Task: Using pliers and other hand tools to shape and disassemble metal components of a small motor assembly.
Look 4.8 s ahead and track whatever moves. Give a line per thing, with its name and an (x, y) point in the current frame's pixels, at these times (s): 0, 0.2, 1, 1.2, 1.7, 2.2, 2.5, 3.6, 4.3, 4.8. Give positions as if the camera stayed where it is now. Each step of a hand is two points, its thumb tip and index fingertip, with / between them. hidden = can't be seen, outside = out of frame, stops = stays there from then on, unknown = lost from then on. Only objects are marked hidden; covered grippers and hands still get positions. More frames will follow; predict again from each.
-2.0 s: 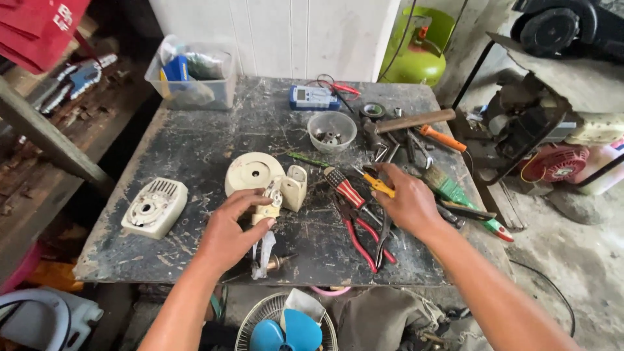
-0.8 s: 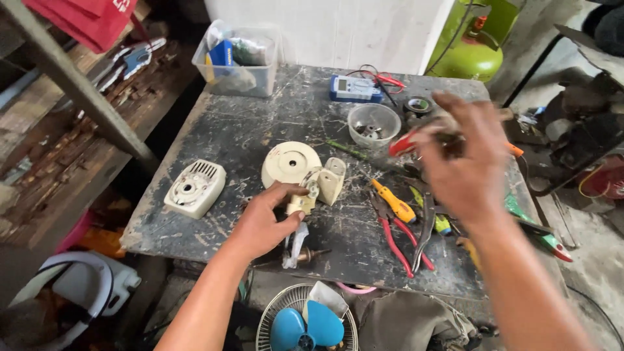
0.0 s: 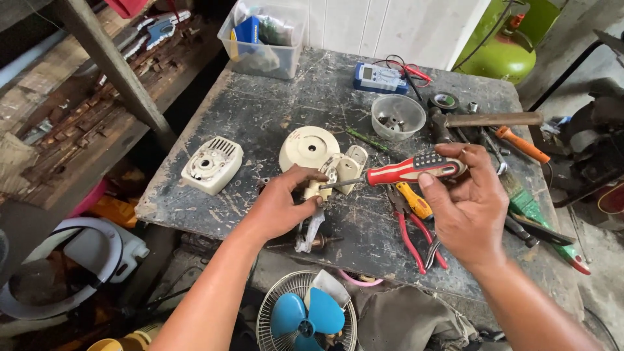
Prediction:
red stars-and-stripes screwdriver: (409, 171) (409, 173) (406, 176) (406, 187) (401, 205) (393, 200) (393, 201) (383, 199) (383, 200) (389, 199)
right hand: (428, 175)/(444, 163) (426, 177)/(442, 162) (423, 184)/(442, 162) (415, 197)/(440, 172) (406, 218)/(433, 195) (404, 223)/(414, 194) (405, 221)/(408, 193) (401, 224)/(395, 193) (402, 225)/(395, 204) (406, 217)/(403, 191)

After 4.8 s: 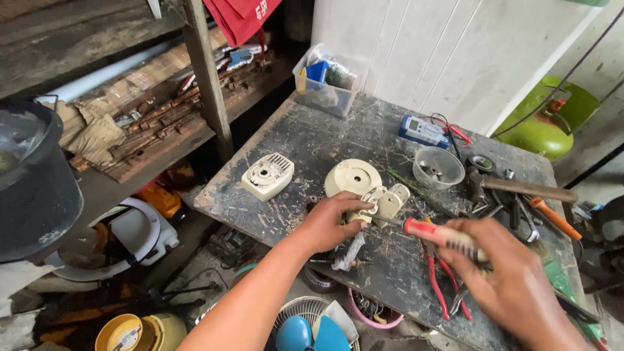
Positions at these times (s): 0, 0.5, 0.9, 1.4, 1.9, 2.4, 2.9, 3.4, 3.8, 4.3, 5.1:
red stars-and-stripes screwdriver: (437, 234) (437, 233) (437, 232) (441, 230) (437, 229) (439, 232) (439, 231) (441, 232) (449, 232) (472, 234) (548, 233)
left hand: (363, 222)/(374, 206) (363, 222)/(374, 206) (362, 223)/(373, 205) (363, 224)/(365, 212) (362, 225)/(366, 212) (362, 225)/(366, 213) (362, 224)/(366, 213) (358, 222)/(367, 215) (362, 223)/(368, 213) (361, 216)/(366, 212) (453, 151)/(450, 147)
right hand: (449, 253)/(448, 231) (445, 256)/(447, 227) (452, 249)/(450, 228) (446, 251)/(460, 223) (449, 254)/(450, 220) (452, 252)/(458, 227) (450, 255)/(458, 230) (447, 251)/(465, 219) (460, 254)/(457, 241) (480, 257)/(484, 243) (553, 244)/(561, 229)

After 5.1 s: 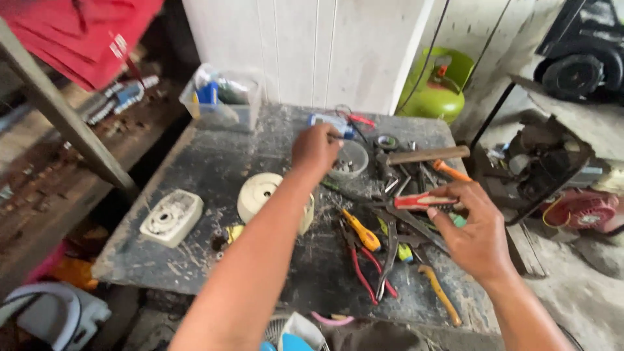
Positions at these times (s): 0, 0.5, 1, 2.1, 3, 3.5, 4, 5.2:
red stars-and-stripes screwdriver: (421, 202) (396, 229) (388, 232) stops
motor assembly with cream gearbox: (266, 233) (264, 239) (260, 237) (268, 233) (263, 234) (269, 234) (259, 228) (254, 226)
grey metal motor bracket: (264, 276) (264, 276) (269, 275) (286, 261) (274, 259) (278, 271) (289, 269) (289, 270)
left hand: (340, 143)/(337, 140) (247, 226)/(242, 218) (271, 244)/(256, 242) (275, 236)/(265, 232) (264, 232)/(273, 237) (264, 233)/(274, 225) (270, 231)/(259, 228) (268, 229)/(270, 230)
right hand: (432, 210)/(434, 194) (397, 242)/(406, 228) (298, 283)/(306, 263) (276, 263)/(281, 251) (264, 269)/(279, 255) (275, 261)/(279, 265) (290, 251)/(294, 263) (296, 243)/(295, 254)

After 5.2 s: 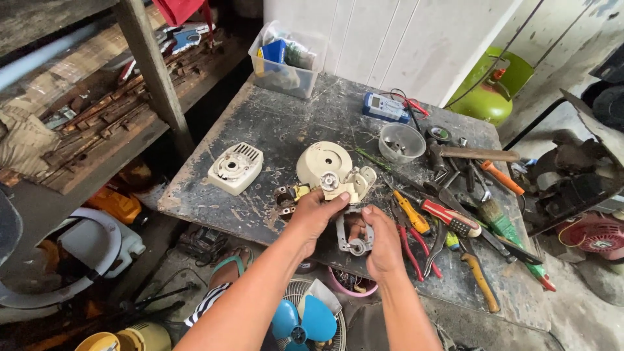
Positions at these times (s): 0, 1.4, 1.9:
motor assembly with cream gearbox: (335, 187) (331, 175) (336, 182)
grey metal motor bracket: (354, 234) (376, 231) (383, 212)
left hand: (354, 192)/(346, 194) (339, 175)/(323, 174) (344, 192)/(340, 183)
right hand: (365, 211)/(363, 221) (379, 219)/(377, 229) (387, 219)/(393, 212)

